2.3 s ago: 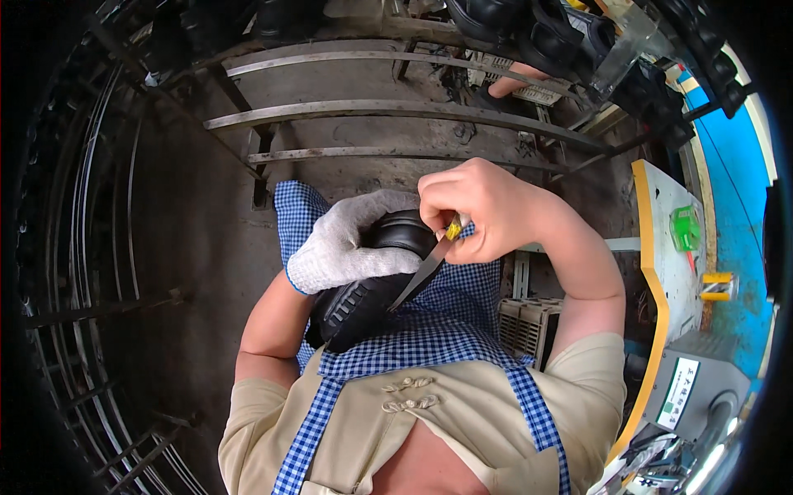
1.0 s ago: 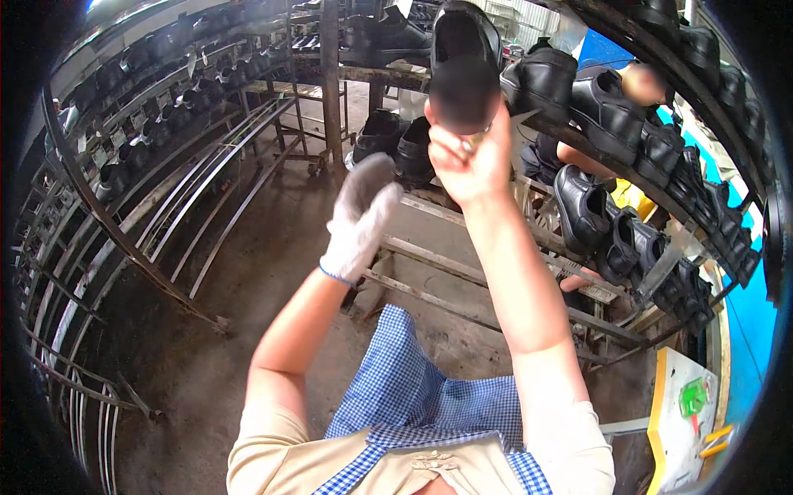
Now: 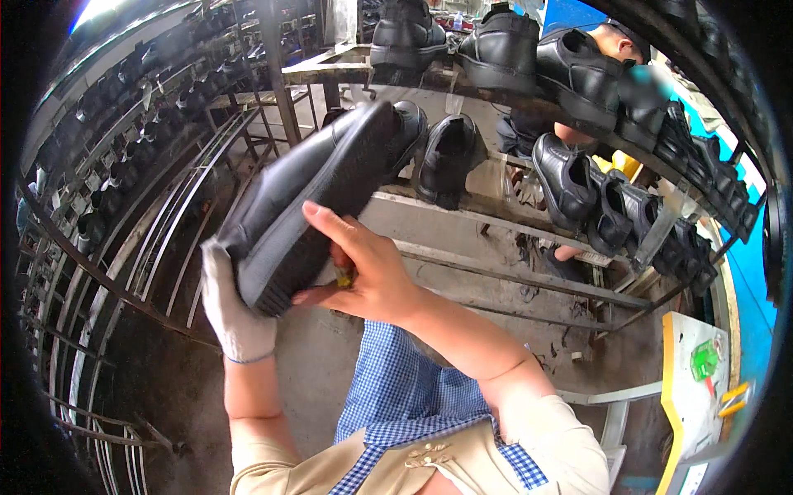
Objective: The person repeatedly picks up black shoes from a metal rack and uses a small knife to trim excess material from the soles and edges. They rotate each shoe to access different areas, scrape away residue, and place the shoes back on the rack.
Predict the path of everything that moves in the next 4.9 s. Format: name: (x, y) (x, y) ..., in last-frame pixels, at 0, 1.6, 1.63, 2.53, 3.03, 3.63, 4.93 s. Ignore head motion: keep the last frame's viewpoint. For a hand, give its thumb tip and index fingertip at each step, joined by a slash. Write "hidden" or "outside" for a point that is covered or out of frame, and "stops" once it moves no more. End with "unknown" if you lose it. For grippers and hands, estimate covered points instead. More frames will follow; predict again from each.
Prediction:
black leather shoe: (310, 204) (347, 314) (347, 314) (344, 314) (343, 316) (361, 317) (392, 320)
small knife with yellow handle: (343, 277) (400, 312) (400, 312) (397, 309) (390, 309) (399, 290) hidden
left hand: (205, 247)/(234, 222) (374, 327)/(362, 305) (371, 324)/(365, 305) (359, 313)/(365, 303) (360, 309)/(369, 309) (364, 321)/(378, 305) (431, 392)/(435, 371)
right hand: (302, 301)/(312, 200) (422, 336)/(403, 310) (422, 335)/(403, 309) (420, 338)/(399, 308) (415, 341)/(393, 308) (406, 307)/(400, 280) (459, 340)/(430, 335)

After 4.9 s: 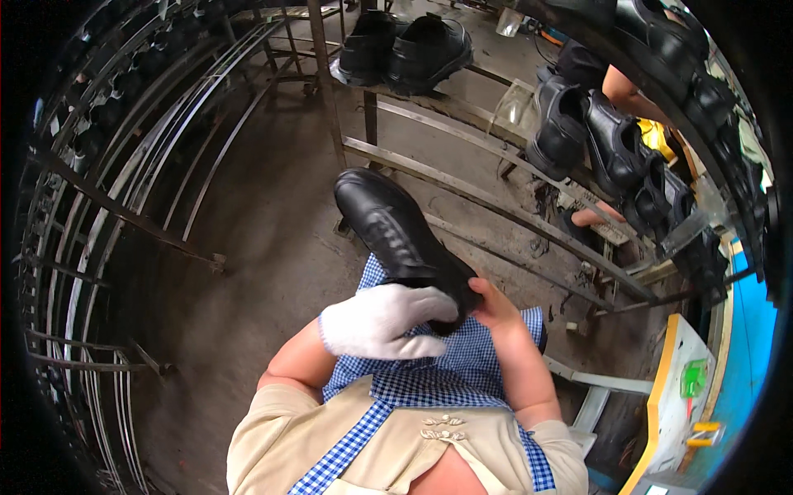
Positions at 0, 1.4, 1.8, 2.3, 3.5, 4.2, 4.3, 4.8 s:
black leather shoe: (403, 245) outside outside outside hidden hidden hidden hidden
black leather shoe: hidden hidden hidden hidden hidden (712, 285) (710, 285) (727, 291)
small knife with yellow handle: hidden outside (458, 152) (492, 274) (580, 285) hidden hidden hidden
left hand: (437, 337)/(443, 312) (350, 243)/(349, 223) (342, 178)/(337, 153) outside outside (527, 178)/(516, 141) (513, 184)/(504, 151) (489, 232)/(487, 205)
right hand: (471, 280)/(437, 269) outside (452, 167)/(429, 183) (485, 281)/(471, 288) (571, 283)/(556, 279) (698, 282)/(705, 293) (695, 285)/(709, 305) (714, 288)/(724, 308)

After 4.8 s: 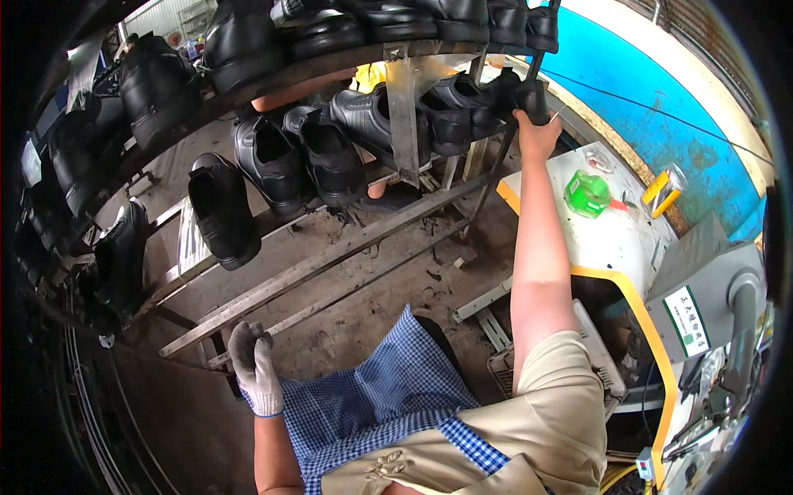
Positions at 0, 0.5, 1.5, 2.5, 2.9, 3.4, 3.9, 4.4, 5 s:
black leather shoe: (532, 99) (397, 308) (297, 364) (290, 365) (305, 358) (284, 416) (308, 435) (322, 431) (308, 430)
small knife with yellow handle: hidden hidden (338, 380) (377, 317) (371, 323) (364, 329) (336, 418) (333, 386) (307, 389)
left hand: (259, 342)/(243, 324) (352, 358)/(321, 311) (337, 380)/(331, 363) (330, 380)/(326, 366) (314, 447)/(290, 427) (285, 409)/(244, 366) (332, 419)/(312, 371) (340, 417)/(324, 372) (318, 415)/(285, 371)
right hand: (515, 115)/(547, 112) (411, 329)/(435, 267) (354, 363)/(347, 352) (369, 355)/(365, 345) (380, 362)/(348, 359) (348, 353)/(343, 347) (337, 390)/(333, 386) (337, 391)/(331, 378) (342, 388)/(306, 390)

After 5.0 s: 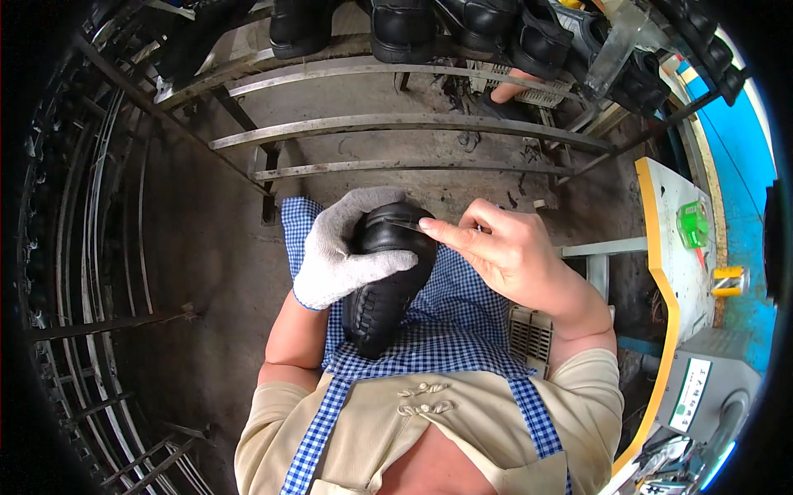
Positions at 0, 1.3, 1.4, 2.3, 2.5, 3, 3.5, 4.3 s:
black leather shoe: (384, 278) (393, 298) (395, 298) (397, 297) (394, 300) (404, 296) (408, 298) (410, 302)
small knife with yellow handle: (419, 228) (432, 280) (432, 278) (439, 278) (437, 280) (451, 250) (445, 275) (455, 266)
left hand: (412, 265)/(393, 197) (446, 289)/(445, 239) (447, 289)/(445, 241) (449, 288)/(445, 241) (447, 289)/(444, 244) (446, 292)/(450, 241) (452, 292)/(453, 248) (450, 297)/(456, 250)
right hand: (455, 246)/(424, 228) (471, 271)/(471, 256) (472, 277)/(470, 256) (474, 270)/(475, 257) (470, 274)/(470, 260) (471, 259)/(471, 249) (479, 271)/(477, 261) (476, 270)/(477, 260)

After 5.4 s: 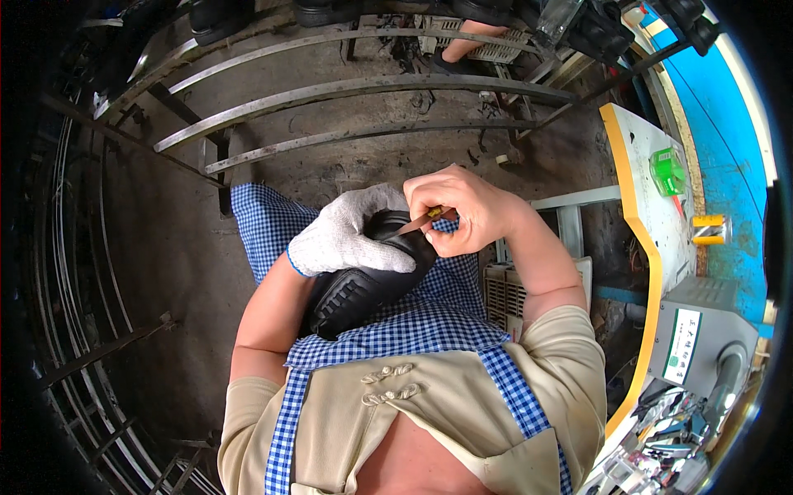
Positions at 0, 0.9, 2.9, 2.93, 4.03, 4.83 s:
black leather shoe: (369, 276) (370, 276) (364, 220) (365, 220) (364, 231) (356, 229)
small knife with yellow handle: (419, 222) (415, 240) (682, 188) (675, 168) (681, 231) (542, 204)
left hand: (407, 267)/(411, 215) (405, 270)/(406, 219) (368, 169)/(354, 136) (369, 169)/(354, 135) (368, 190)/(352, 153) (366, 190)/(347, 149)
right hand: (431, 234)/(432, 222) (431, 243)/(433, 230) (693, 197)/(690, 189) (684, 187)/(680, 179) (671, 203)/(670, 193) (544, 171)/(544, 139)

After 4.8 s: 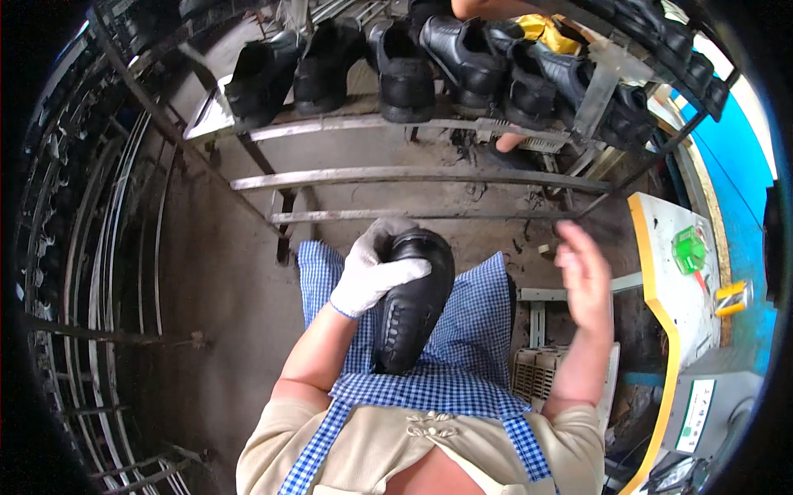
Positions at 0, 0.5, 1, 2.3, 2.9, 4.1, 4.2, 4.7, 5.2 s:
black leather shoe: (413, 297) (407, 314) (408, 316) (409, 320) stops
small knife with yellow handle: (563, 286) (438, 268) (455, 273) (440, 283) (437, 288) (455, 288) (453, 287) (456, 288) (450, 286)
left hand: (426, 266)/(413, 231) (424, 294)/(412, 248) (426, 299)/(411, 250) (428, 308)/(415, 258) (427, 313)/(413, 264) unknown
right hand: (569, 259)/(570, 231) (463, 282)/(442, 266) (484, 287)/(465, 275) (466, 299)/(448, 282) (458, 304)/(441, 285) (487, 301)/(466, 288) (485, 298)/(464, 287) (487, 299)/(468, 286) (480, 300)/(460, 287)

